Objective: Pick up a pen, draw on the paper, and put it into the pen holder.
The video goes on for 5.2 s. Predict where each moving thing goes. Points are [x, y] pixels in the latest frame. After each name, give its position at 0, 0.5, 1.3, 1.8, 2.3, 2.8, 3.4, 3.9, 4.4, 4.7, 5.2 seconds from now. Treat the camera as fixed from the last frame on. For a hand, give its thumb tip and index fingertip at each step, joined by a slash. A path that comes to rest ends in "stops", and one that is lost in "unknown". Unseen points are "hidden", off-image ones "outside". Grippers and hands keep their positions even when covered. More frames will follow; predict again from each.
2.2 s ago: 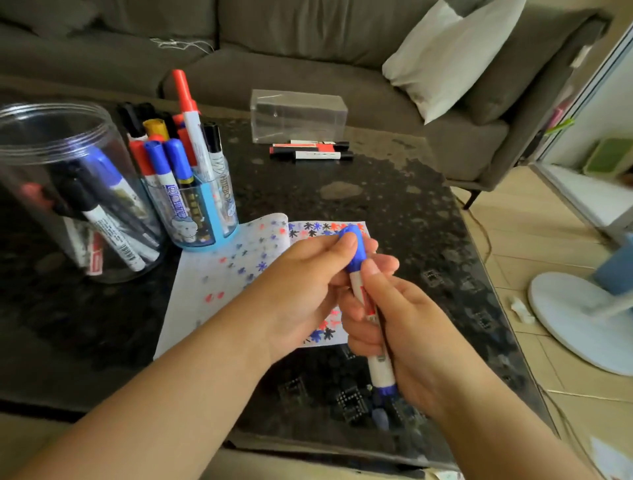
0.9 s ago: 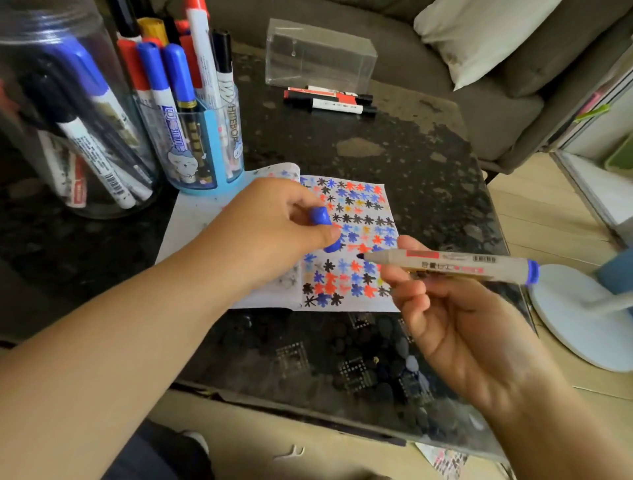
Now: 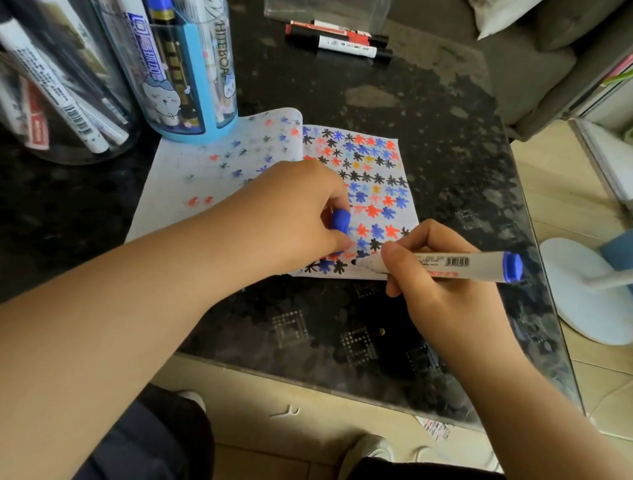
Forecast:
white marker with blue cap: [442, 265] [441, 269] [465, 254] [487, 216] [488, 216] [469, 217] [382, 158] [181, 121] outside outside outside
left hand: [358, 240]/[356, 217] [361, 241]/[356, 218] [347, 226]/[356, 209] [367, 195]/[371, 170] [382, 217]/[395, 207] [404, 202]/[396, 239] [365, 119]/[341, 135] outside outside outside [100, 18]/[105, 15]
right hand: [380, 246]/[392, 272] [376, 250]/[394, 277] [412, 222]/[421, 262] [483, 173]/[446, 197] [494, 178]/[507, 214] [473, 169]/[470, 213] [460, 122]/[412, 169] [82, 58]/outside unknown

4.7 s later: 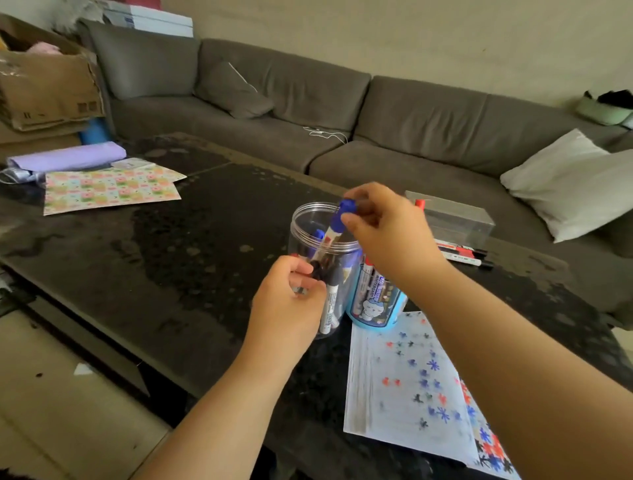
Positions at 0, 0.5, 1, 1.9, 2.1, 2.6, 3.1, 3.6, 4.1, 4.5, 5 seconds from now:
white marker with blue cap: [328, 240] [311, 260] [311, 260] [311, 260] [311, 260] hidden hidden hidden hidden hidden hidden
white marker with black cap: [465, 260] [465, 260] [465, 260] [464, 268] [464, 274] [574, 332] outside [604, 422] outside outside outside
left hand: [320, 279]/[318, 268] [391, 298]/[397, 299] [493, 301]/[499, 303] [498, 309]/[502, 308] [494, 308]/[497, 307] [526, 311]/[533, 314] [596, 374]/[619, 400] [563, 361]/[588, 386] [534, 347]/[527, 354] [530, 417]/[534, 403] [541, 452]/[538, 435]
right hand: [346, 213]/[341, 192] [422, 260]/[409, 248] [507, 294]/[511, 279] [484, 278]/[481, 261] [476, 278]/[478, 269] [571, 310]/[557, 312] [613, 405]/[587, 426] [574, 405]/[586, 451] [593, 446]/[582, 409] [629, 472]/[605, 466] [564, 462]/outside

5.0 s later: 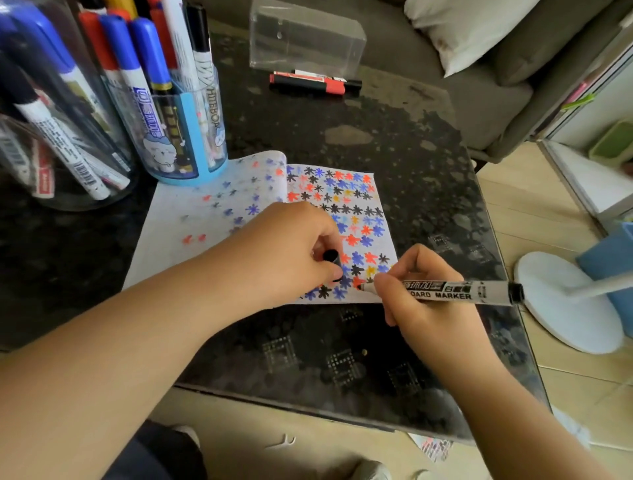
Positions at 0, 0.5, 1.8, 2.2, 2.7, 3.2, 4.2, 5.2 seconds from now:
white marker with black cap: [445, 291] [426, 300] hidden hidden hidden hidden hidden hidden
left hand: [352, 269]/[353, 254] [354, 273]/[354, 259] [343, 227]/[354, 207] [361, 230]/[376, 208] [385, 248]/[389, 269] [373, 243]/[392, 251] outside [192, 120]/[198, 100]
right hand: [373, 273]/[390, 287] [358, 282]/[383, 301] [461, 207]/[444, 231] [456, 207]/[472, 236] [452, 193]/[475, 239] [420, 200]/[452, 244] outside [259, 79]/[252, 50]

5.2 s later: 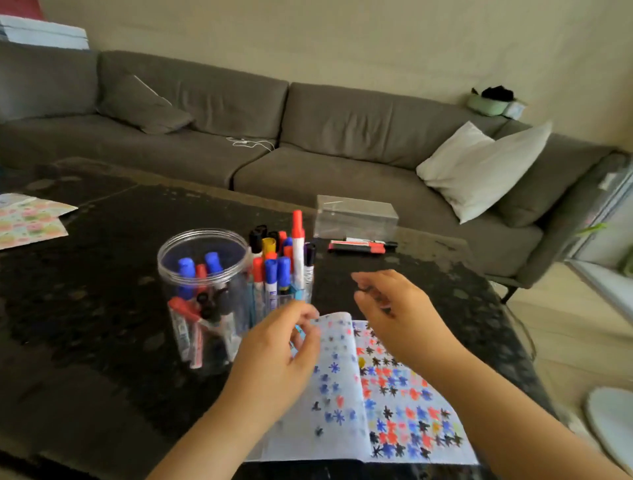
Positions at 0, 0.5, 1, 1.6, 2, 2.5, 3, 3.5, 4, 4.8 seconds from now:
black marker with red cap: [356, 248] [356, 248] [358, 251] [382, 268] [472, 366] outside [461, 472] outside [530, 460] [517, 468]
left hand: [319, 327]/[324, 315] [374, 283]/[374, 277] [366, 287]/[367, 284] [362, 289]/[367, 281] [408, 319]/[413, 318] [457, 391]/[481, 402] [412, 358]/[422, 374] [419, 399]/[414, 393] [433, 429]/[425, 420] [427, 431]/[424, 421]
right hand: [353, 293]/[346, 273] [405, 281]/[404, 261] [373, 254]/[372, 242] [387, 275]/[386, 268] [448, 329]/[430, 334] [465, 403]/[443, 434] [424, 452]/outside [495, 427]/[478, 421] [463, 419]/[456, 443] [450, 441]/[464, 465]

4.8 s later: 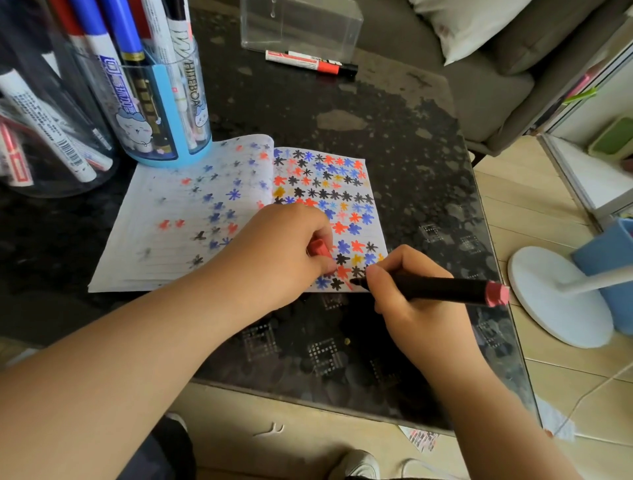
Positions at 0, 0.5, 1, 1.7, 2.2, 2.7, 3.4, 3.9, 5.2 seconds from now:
black marker with red cap: [435, 288] [435, 287] [487, 262] [471, 234] [411, 227] [237, 206] outside [3, 30] [3, 30]
left hand: [342, 259]/[340, 249] [343, 258]/[341, 250] [343, 210]/[350, 208] [385, 246]/[394, 287] [364, 223]/[367, 254] [212, 151]/[206, 149] outside [23, 47]/outside [301, 88]/[305, 67]
right hand: [366, 268]/[376, 291] [363, 270]/[373, 294] [413, 227]/[410, 237] [441, 196]/[441, 250] [390, 188]/[379, 243] [203, 207]/[190, 147] outside outside [316, 67]/[320, 51]

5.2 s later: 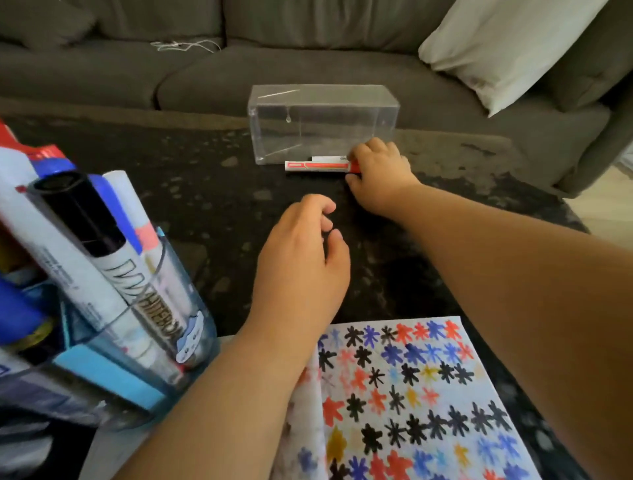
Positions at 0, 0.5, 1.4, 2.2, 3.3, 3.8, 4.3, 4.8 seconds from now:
white and red marker with red cap: [324, 167] [355, 206] hidden hidden hidden hidden hidden hidden
left hand: [340, 224]/[341, 194] [361, 227]/[363, 204] unknown
right hand: [347, 170]/[350, 149] [375, 211]/[371, 197] unknown

